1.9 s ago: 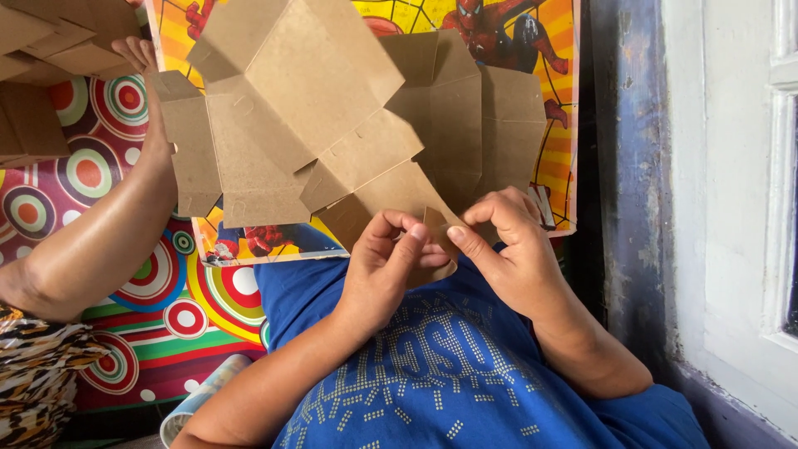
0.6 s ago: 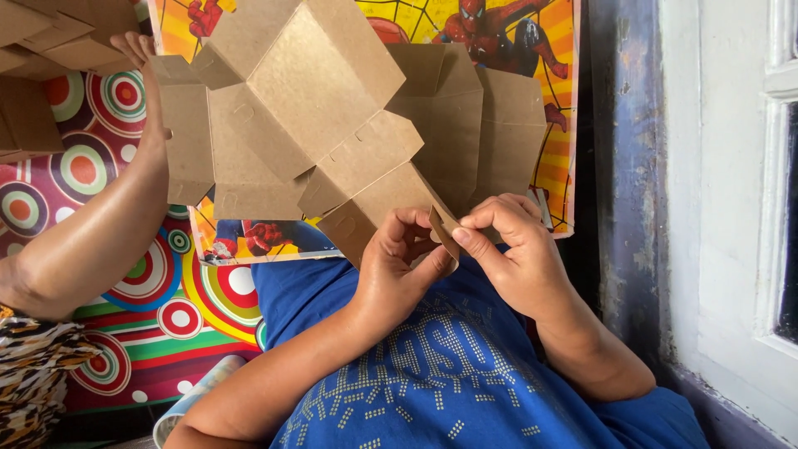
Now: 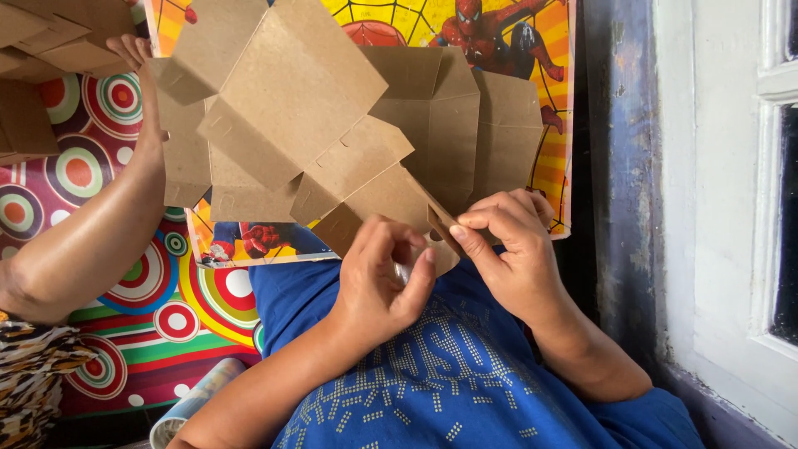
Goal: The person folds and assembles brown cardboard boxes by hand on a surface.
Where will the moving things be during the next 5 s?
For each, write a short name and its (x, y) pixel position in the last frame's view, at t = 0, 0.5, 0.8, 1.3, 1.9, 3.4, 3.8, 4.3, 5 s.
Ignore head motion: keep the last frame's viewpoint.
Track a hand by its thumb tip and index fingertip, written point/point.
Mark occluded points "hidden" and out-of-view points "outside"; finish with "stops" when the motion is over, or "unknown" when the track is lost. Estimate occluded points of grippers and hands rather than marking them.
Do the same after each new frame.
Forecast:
brown cardboard box blank: (324, 140) (309, 138) (306, 142) (303, 142) (290, 150) (296, 154) (291, 166) (278, 172) (299, 197)
left hand: (434, 251)/(421, 242) (416, 254)/(406, 232) (414, 245)/(414, 246) (427, 253)/(411, 229) (429, 244)/(414, 237) (427, 226)/(422, 224) (429, 228)/(423, 227) (425, 231)/(400, 218) (406, 287)/(359, 224)
right hand: (451, 224)/(455, 229) (423, 232)/(423, 231) (418, 241)/(421, 239) (432, 231)/(439, 231) (431, 235)/(432, 230) (440, 221)/(448, 206) (445, 222)/(445, 217) (440, 232)/(427, 210) (409, 300)/(410, 266)

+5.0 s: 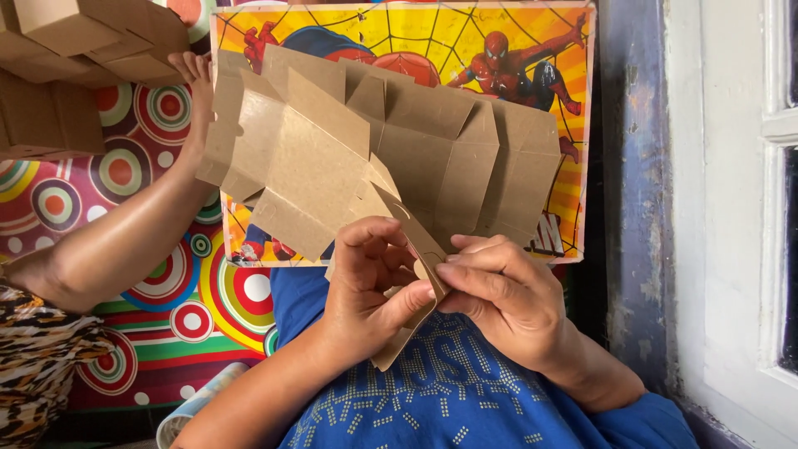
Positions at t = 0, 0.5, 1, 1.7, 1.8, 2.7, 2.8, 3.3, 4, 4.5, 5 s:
brown cardboard box blank: (343, 200) (344, 179) (332, 198) (321, 181) (327, 147) (337, 158) (337, 160) (325, 177) (345, 199) (355, 193) (353, 190)
left hand: (432, 290)/(393, 228) (443, 293)/(415, 235) (454, 259)/(429, 215) (457, 255)/(407, 202) (457, 251)/(410, 201) (456, 248)/(425, 182) (456, 247)/(425, 183) (452, 247)/(426, 183) (430, 302)/(429, 264) (418, 280)/(415, 280) (429, 274)/(425, 270)
right hand: (436, 301)/(440, 268) (439, 326)/(462, 265) (479, 260)/(476, 246) (461, 244)/(470, 238) (465, 242)/(476, 248) (463, 235)/(461, 220) (464, 236)/(463, 223) (458, 236)/(453, 227) (465, 210)/(470, 202) (460, 209)/(466, 200) (470, 207)/(480, 199)

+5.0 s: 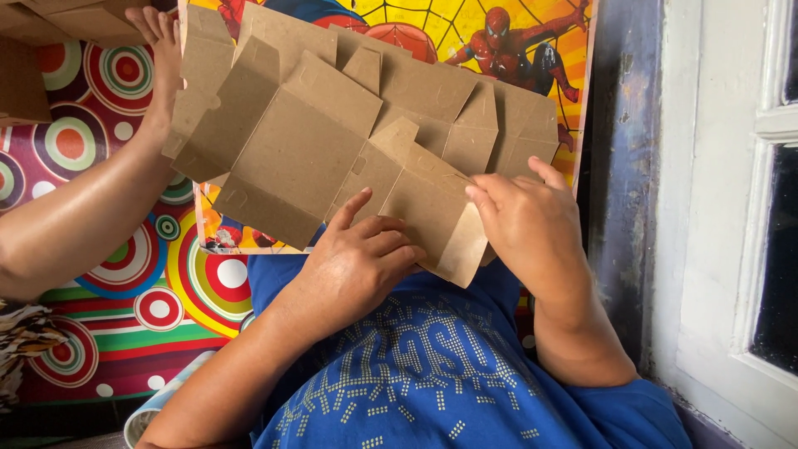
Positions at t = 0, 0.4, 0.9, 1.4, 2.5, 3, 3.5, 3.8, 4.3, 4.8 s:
brown cardboard box blank: (343, 172) (347, 165) (347, 164) (350, 164) (378, 162) (441, 141) (452, 141) (458, 139) (460, 142) (459, 146)
left hand: (423, 263)/(418, 259) (424, 222)/(419, 223) (443, 219)/(445, 166) (419, 235)/(418, 244) (468, 186)/(460, 181) (496, 192)/(482, 200) (487, 188)/(490, 197) (490, 185)/(483, 178) (484, 185)/(487, 182) (491, 189)/(494, 193)
right hand: (465, 194)/(476, 185) (464, 243)/(469, 238) (473, 221)/(464, 218) (481, 225)/(469, 222) (480, 293)/(537, 214) (498, 208)/(502, 207) (541, 204)/(548, 175) (554, 201)/(544, 186) (532, 203)/(529, 194) (532, 209)/(521, 197)

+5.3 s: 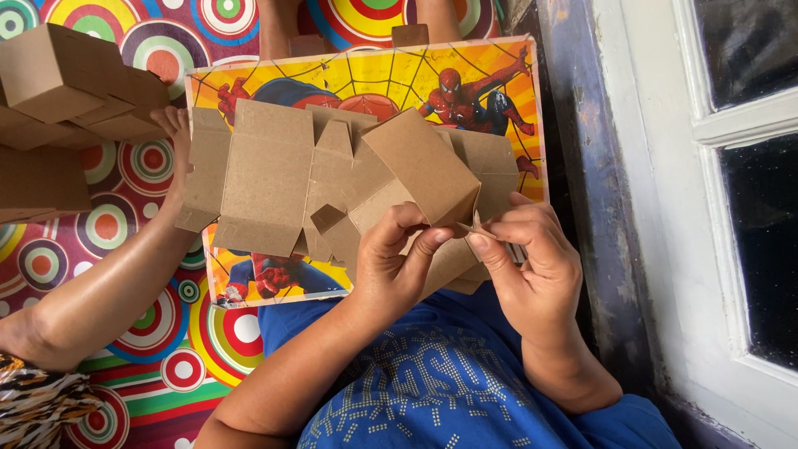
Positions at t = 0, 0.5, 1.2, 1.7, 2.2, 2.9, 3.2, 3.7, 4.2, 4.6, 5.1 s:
brown cardboard box blank: (409, 190) (411, 194) (414, 197) (414, 198) (424, 208) (419, 210) (426, 222) (420, 220) (430, 229) (421, 228) (428, 230)
left hand: (444, 230)/(434, 222) (441, 230)/(434, 233) (444, 230)/(436, 237) (442, 231)/(436, 238) (462, 240)/(454, 243) (469, 233)/(469, 224) (488, 215)/(481, 206) (484, 212)/(479, 208) (486, 211)/(482, 206) (477, 219)/(472, 212) (481, 222)/(476, 216)
right hand: (474, 233)/(481, 230) (476, 231)/(483, 234) (469, 236)/(474, 238) (463, 239)/(468, 242) (483, 240)/(490, 239) (481, 226)/(490, 234) (497, 222)/(505, 223) (493, 218)/(499, 222) (495, 214)/(503, 221) (495, 205)/(503, 218) (486, 212)/(495, 223)

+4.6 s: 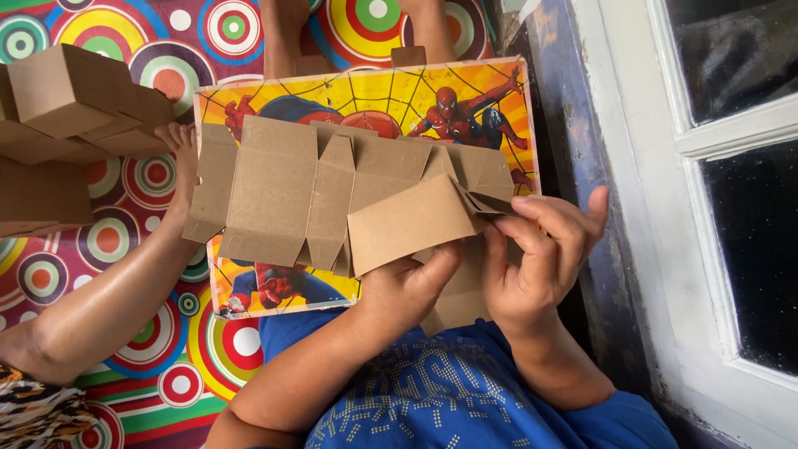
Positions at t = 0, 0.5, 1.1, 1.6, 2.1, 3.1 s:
left hand: (474, 225)/(470, 219) (478, 229)/(474, 223) (468, 226)/(454, 226) (464, 231)/(456, 215) (464, 239)/(454, 209) (433, 316)/(389, 198)
right hand: (491, 211)/(499, 224) (482, 218)/(491, 229) (479, 223)/(497, 232) (490, 216)/(497, 221) (489, 222)/(502, 224) (476, 193)/(465, 183)

